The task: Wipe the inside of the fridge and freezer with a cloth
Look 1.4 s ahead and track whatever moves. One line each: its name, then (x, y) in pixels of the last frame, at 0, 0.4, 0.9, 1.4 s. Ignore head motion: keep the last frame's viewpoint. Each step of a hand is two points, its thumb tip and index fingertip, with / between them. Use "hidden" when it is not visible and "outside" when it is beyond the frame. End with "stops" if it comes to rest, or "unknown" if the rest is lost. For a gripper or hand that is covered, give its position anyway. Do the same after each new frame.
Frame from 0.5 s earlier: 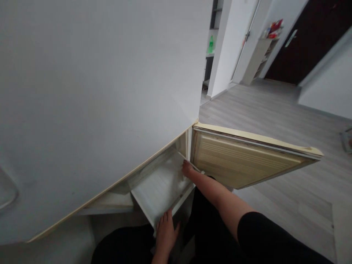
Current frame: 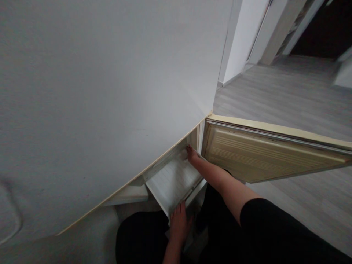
white cleaning cloth: (197, 167) (200, 170) (195, 154) hidden

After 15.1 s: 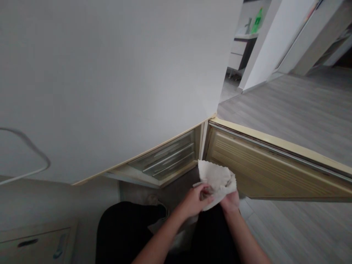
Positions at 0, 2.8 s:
white cleaning cloth: (217, 183) (206, 184)
white plastic freezer drawer: (171, 164) (176, 177)
left hand: (212, 200)/(209, 190) (179, 184)/(183, 184)
right hand: (230, 178)/(216, 176) (216, 168)/(207, 170)

